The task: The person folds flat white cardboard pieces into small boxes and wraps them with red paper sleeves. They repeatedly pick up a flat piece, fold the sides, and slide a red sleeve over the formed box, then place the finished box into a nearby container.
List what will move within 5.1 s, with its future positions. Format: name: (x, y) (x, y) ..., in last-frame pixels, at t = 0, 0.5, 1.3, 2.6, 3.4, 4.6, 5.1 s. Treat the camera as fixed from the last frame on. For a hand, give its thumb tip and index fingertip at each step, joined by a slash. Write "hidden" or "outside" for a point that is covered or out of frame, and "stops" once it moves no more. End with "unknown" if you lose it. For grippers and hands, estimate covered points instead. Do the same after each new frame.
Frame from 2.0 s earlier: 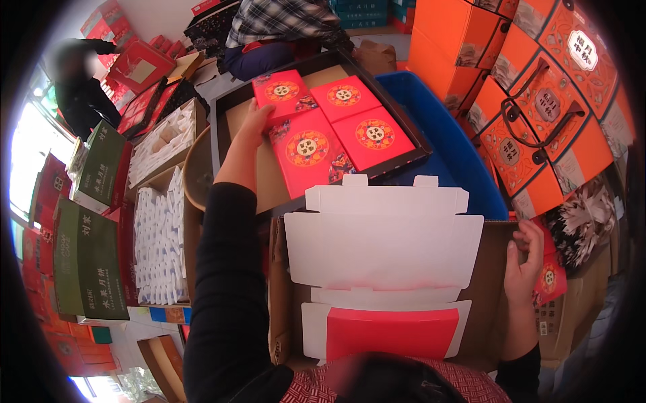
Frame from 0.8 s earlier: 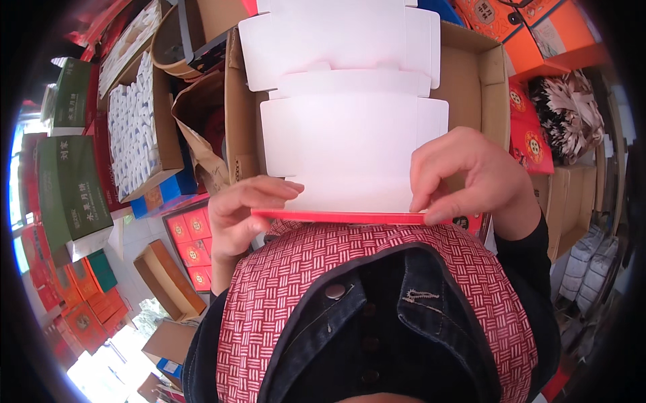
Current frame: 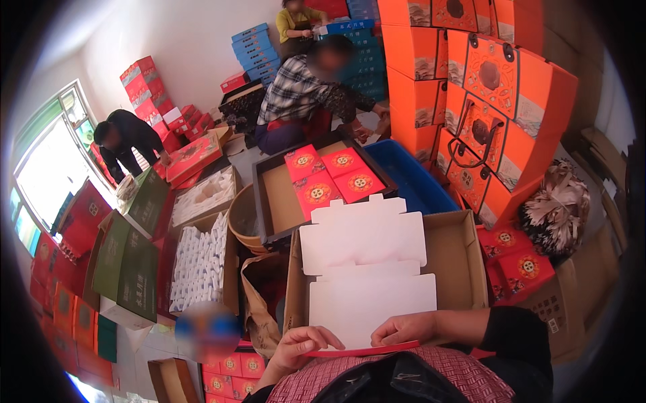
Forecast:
red and white folding box blank: (368, 320) (371, 320) (378, 315) (370, 311) (361, 327) (378, 317) (331, 314)
left hand: (311, 342)/(323, 349) (317, 342)/(330, 347) (346, 332)/(344, 330) (348, 319)/(337, 320) (359, 337)/(348, 336) (347, 332)/(345, 319) (249, 317)/(250, 308)
right hand: (378, 344)/(386, 353) (380, 344)/(383, 352) (356, 335)/(359, 336) (386, 314)/(378, 298) (349, 333)/(358, 330) (390, 257)/(385, 268) (483, 225)/(480, 247)

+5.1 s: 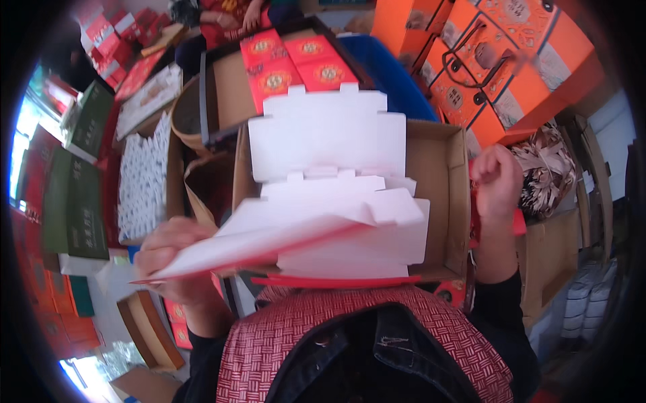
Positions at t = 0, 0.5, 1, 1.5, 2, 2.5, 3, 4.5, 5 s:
red and white folding box blank: (288, 242) (359, 205) (354, 224) (357, 223) (360, 234) (366, 234) (365, 226) (363, 239) (361, 240)
left hand: (175, 259)/(175, 244) (312, 198)/(309, 170) (331, 220)/(328, 197) (334, 219)/(331, 210) (336, 227)/(332, 216) (338, 229)/(334, 217) (337, 224)/(333, 215) (338, 242)/(341, 234) (336, 239)/(338, 234)
right hand: (486, 157)/(479, 181) (385, 120)/(339, 135) (358, 178)/(350, 185) (338, 198)/(330, 203) (325, 190)/(328, 197) (320, 188)/(313, 206) (313, 191)/(316, 204) (337, 212)/(327, 210) (335, 215)/(326, 208)

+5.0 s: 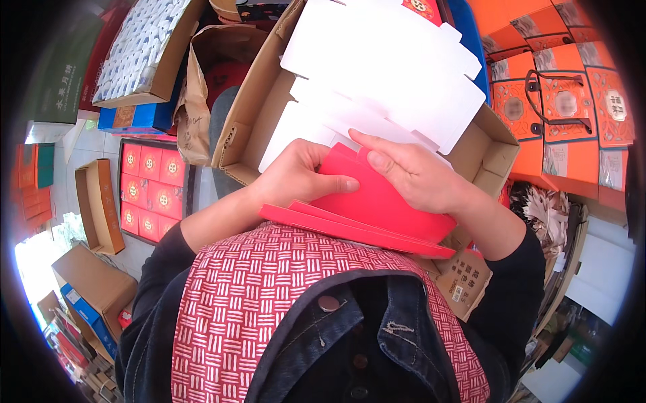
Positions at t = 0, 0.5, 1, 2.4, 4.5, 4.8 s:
red and white folding box blank: (382, 196) (360, 176) (366, 176) (367, 81) (351, 65) (349, 65)
left hand: (354, 182)/(356, 175) (348, 164)/(348, 152) (343, 140)/(346, 146) (367, 148)/(373, 142) (370, 137)/(372, 114) (364, 136)/(363, 104)
right hand: (372, 155)/(355, 138) (373, 155)/(357, 138) (373, 159)/(352, 134) (398, 145)/(400, 115) (390, 118)/(379, 100) (393, 115)/(380, 99)

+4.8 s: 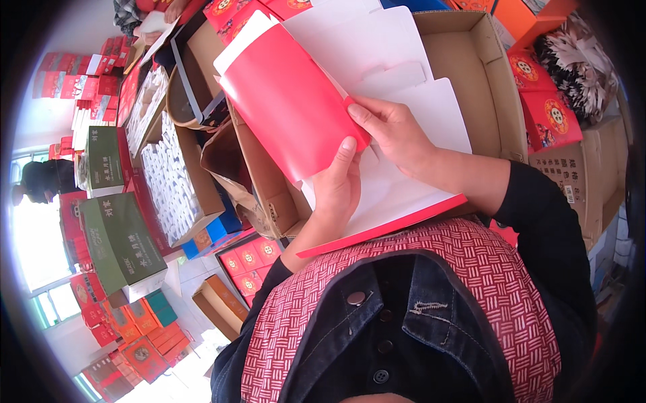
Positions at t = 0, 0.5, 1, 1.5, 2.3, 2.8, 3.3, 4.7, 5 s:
red and white folding box blank: (291, 103) (284, 104) (281, 104) (288, 102) (354, 85) (332, 130) (346, 132) (331, 127) (337, 128)
left hand: (349, 140)/(333, 114) (352, 142)/(338, 121) (347, 141)/(339, 116) (347, 149)/(342, 122) (374, 199)/(389, 198) (310, 121)/(239, 99) (332, 48)/(318, 51) (274, 100)/(257, 83) (281, 104)/(254, 80)
right hand: (353, 105)/(340, 99) (354, 117)/(345, 95) (363, 135)/(349, 107) (362, 152)/(348, 112) (384, 101)/(376, 79) (386, 82)/(378, 44) (377, 80)/(366, 46) (351, 101)/(360, 43) (360, 85)/(356, 39)

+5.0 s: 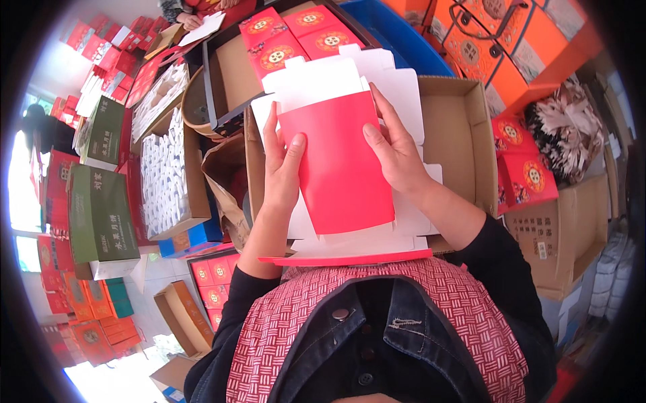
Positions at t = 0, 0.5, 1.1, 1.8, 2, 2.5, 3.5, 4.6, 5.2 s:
red and white folding box blank: (337, 161) (345, 168) (343, 180) (338, 185) (338, 186) (343, 189) (340, 178) (234, 119) (281, 138)
left hand: (296, 130)/(277, 104) (290, 127)/(306, 118) (309, 154)/(286, 143) (321, 166)/(301, 133) (322, 170)/(298, 130) (325, 163)/(314, 145) (325, 157)/(330, 132) (194, 183)/(204, 168) (229, 181)/(239, 165)
right hand: (364, 129)/(369, 90) (379, 118)/(367, 106) (382, 138)/(392, 130) (352, 150)/(328, 131) (352, 139)/(326, 129) (346, 134)/(326, 124) (382, 146)/(376, 131) (397, 191)/(394, 183) unknown

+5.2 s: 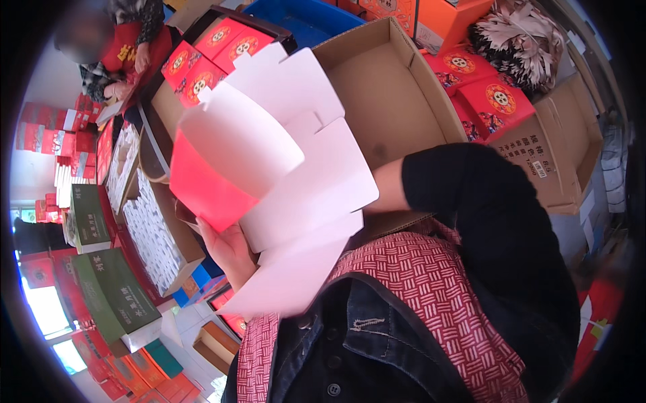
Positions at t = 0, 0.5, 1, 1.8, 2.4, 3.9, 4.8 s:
red and white folding box blank: (230, 161) (224, 170) (238, 172) (252, 169) (278, 162) (297, 186) (303, 187)
left hand: (198, 220)/(202, 201) (198, 220)/(205, 201) (197, 222)/(201, 201) (203, 221)/(205, 206) (233, 209)/(233, 195) (234, 175)/(244, 146) (261, 165)/(266, 151)

